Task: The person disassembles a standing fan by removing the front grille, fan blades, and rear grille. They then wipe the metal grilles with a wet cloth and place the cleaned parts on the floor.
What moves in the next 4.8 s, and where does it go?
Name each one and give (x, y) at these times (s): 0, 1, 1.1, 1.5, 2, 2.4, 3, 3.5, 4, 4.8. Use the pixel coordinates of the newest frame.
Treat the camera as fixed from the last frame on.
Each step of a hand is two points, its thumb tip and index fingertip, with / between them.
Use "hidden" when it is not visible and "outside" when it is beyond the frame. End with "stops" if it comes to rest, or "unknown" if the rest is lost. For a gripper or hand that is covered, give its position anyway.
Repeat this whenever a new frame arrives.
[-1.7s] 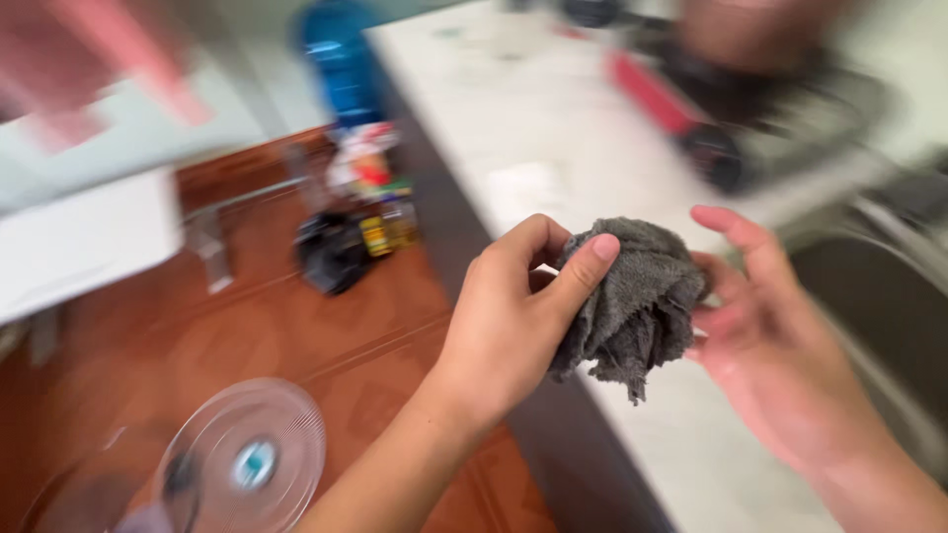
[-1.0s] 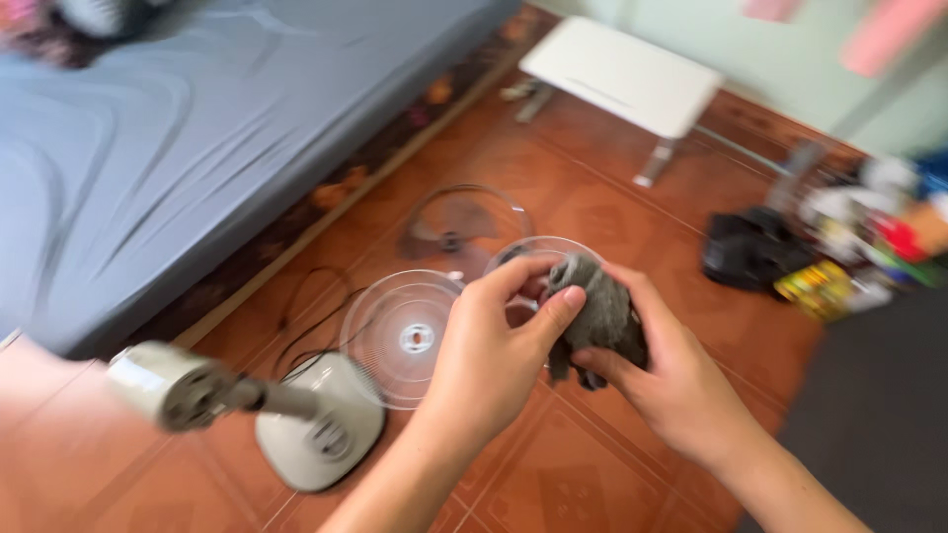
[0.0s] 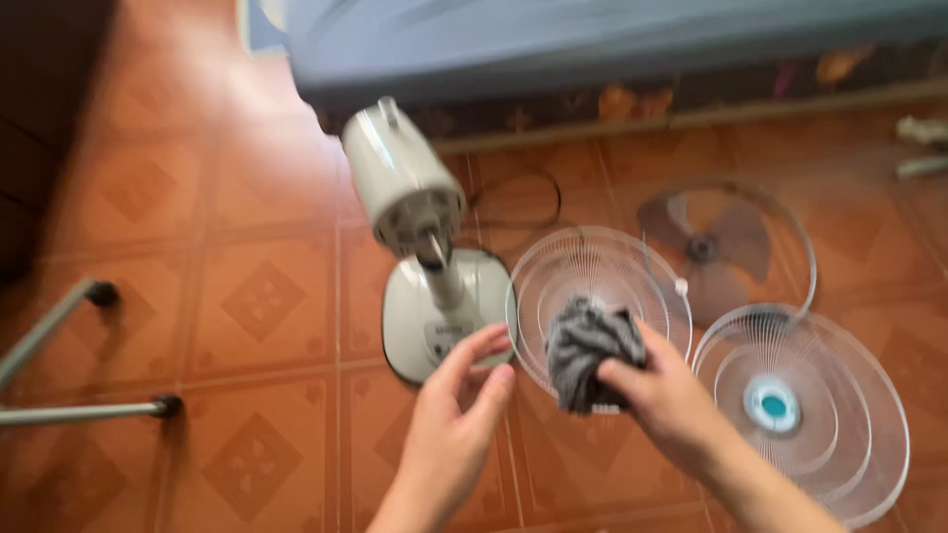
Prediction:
gray cleaning cloth: (590, 352) (595, 289) (602, 271) (620, 242) (677, 364) (700, 391) (717, 428) (735, 435) (764, 474) (789, 464)
white wire front fan grille: (788, 412) (788, 412) (788, 412) (788, 412) (788, 412) (788, 412) (788, 412) (724, 342) (708, 388) (738, 378)
teal round logo cap: (773, 404) (773, 404) (773, 404) (773, 404) (773, 404) (773, 404) (773, 404) (722, 339) (708, 383) (737, 378)
left hand: (511, 376)/(509, 333) (488, 265)/(483, 252) (509, 250)/(504, 238) (551, 234)/(547, 222) (580, 252)/(573, 239) (603, 268)/(596, 255) (672, 321)/(657, 321) (664, 345)/(656, 331) (641, 389)/(634, 382) (699, 410)/(715, 408)
right hand: (602, 369)/(589, 328) (602, 289)/(600, 268) (608, 281)/(606, 260) (619, 249)/(619, 237) (671, 370)/(678, 354) (697, 386)/(717, 380) (726, 434)/(739, 424) (747, 441)/(748, 426) (791, 475)/(779, 462) (818, 472)/(810, 453)

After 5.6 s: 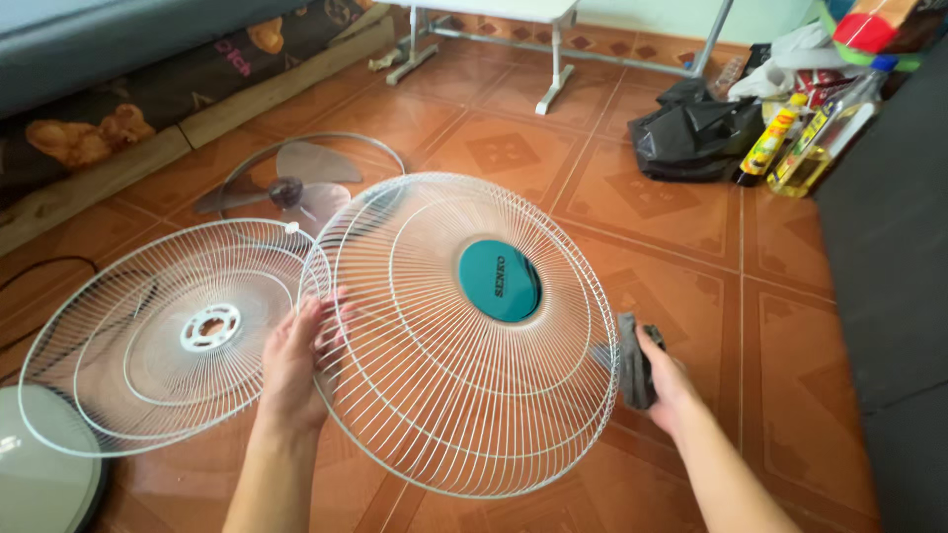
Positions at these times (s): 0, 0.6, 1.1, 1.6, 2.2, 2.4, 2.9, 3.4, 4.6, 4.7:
gray cleaning cloth: (635, 363) (638, 391) (626, 353) (521, 381) (527, 357) (529, 371) (526, 372) (428, 393) (317, 459) (314, 466)
white wire front fan grille: (467, 329) (471, 373) (457, 391) (442, 414) (442, 414) (442, 414) (442, 414) (442, 414) (479, 398) (485, 399)
teal round logo cap: (499, 280) (473, 328) (444, 356) (420, 385) (420, 385) (420, 385) (420, 385) (420, 385) (458, 363) (469, 367)
left hand: (312, 300)/(337, 294) (337, 372)/(352, 364) (363, 378)/(337, 391) (383, 393)/(326, 376) (432, 481)/(443, 419) (437, 500)/(459, 432) (461, 449)/(462, 403) (413, 369)/(421, 346) (368, 448)/(381, 464) (365, 451)/(379, 464)
right hand: (640, 330)/(625, 343) (620, 372)/(620, 379) (618, 352)/(636, 344) (549, 352)/(532, 359) (559, 323)/(535, 332) (536, 358)/(531, 349) (545, 344)/(559, 355) (513, 341)/(509, 352) (483, 389)/(486, 328) (479, 376)/(491, 320)

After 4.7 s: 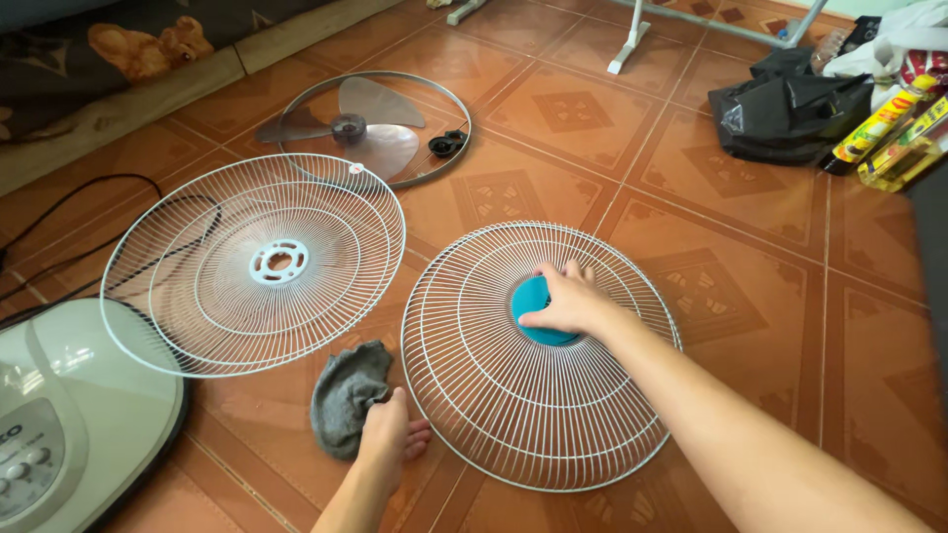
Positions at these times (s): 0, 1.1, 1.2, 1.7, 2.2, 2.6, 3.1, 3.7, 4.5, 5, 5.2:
gray cleaning cloth: (350, 398) (315, 410) stops
white wire front fan grille: (542, 346) (527, 250) (576, 247) (580, 325) (553, 280) (528, 277) (523, 281) (500, 272) (498, 279) (549, 258) (551, 253)
teal round logo cap: (544, 309) (598, 240) (591, 249) (554, 295) (539, 264) (523, 261) (533, 270) (520, 269) (516, 274) (563, 276) (563, 277)
left hand: (398, 389)/(410, 404) (510, 280)/(482, 221) (561, 308)/(540, 231) (479, 497)/(499, 481) (358, 363)/(340, 292) (374, 366)/(356, 274) (390, 374)/(382, 287) (400, 374)/(380, 291) (406, 380)/(389, 292) (371, 368)/(385, 273) (367, 370)/(384, 266)
right hand: (522, 326)/(536, 272) (612, 186)/(590, 195) (655, 176)/(594, 198) (816, 280)/(666, 265) (708, 331)/(671, 286) (685, 324)/(654, 290) (511, 306)/(517, 277) (494, 303)/(503, 278) (491, 313)/(495, 284) (536, 284)/(538, 276) (535, 286)/(539, 278)

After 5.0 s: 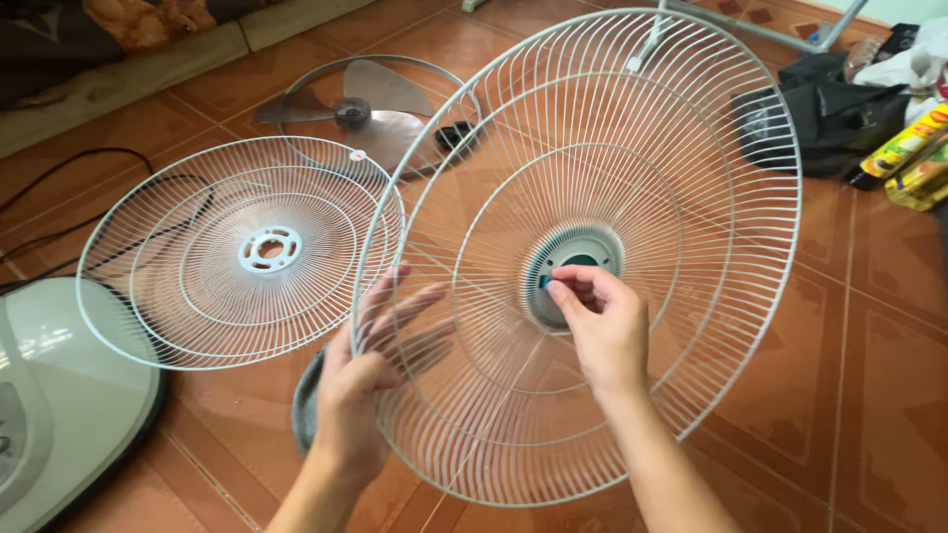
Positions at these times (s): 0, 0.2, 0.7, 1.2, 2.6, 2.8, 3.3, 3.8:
white wire front fan grille: (578, 264) (581, 260) (598, 276) (565, 299) (720, 330) (684, 319) (634, 311) (635, 306)
teal round logo cap: (576, 272) (575, 273) (512, 252) (456, 224) stops
left hand: (386, 376)/(400, 273) (383, 379)/(400, 266) (404, 403)/(429, 279) (387, 380)/(395, 282) (598, 409)/(676, 356) (569, 396)/(622, 315) (558, 392)/(610, 328) (571, 398)/(613, 337)
right hand: (555, 285)/(557, 277) (554, 288)/(557, 279) (548, 292)/(558, 296) (547, 302)/(544, 301) (916, 353)/(866, 300) (839, 369)/(807, 323) (763, 359)/(810, 334) (620, 287)/(631, 280)

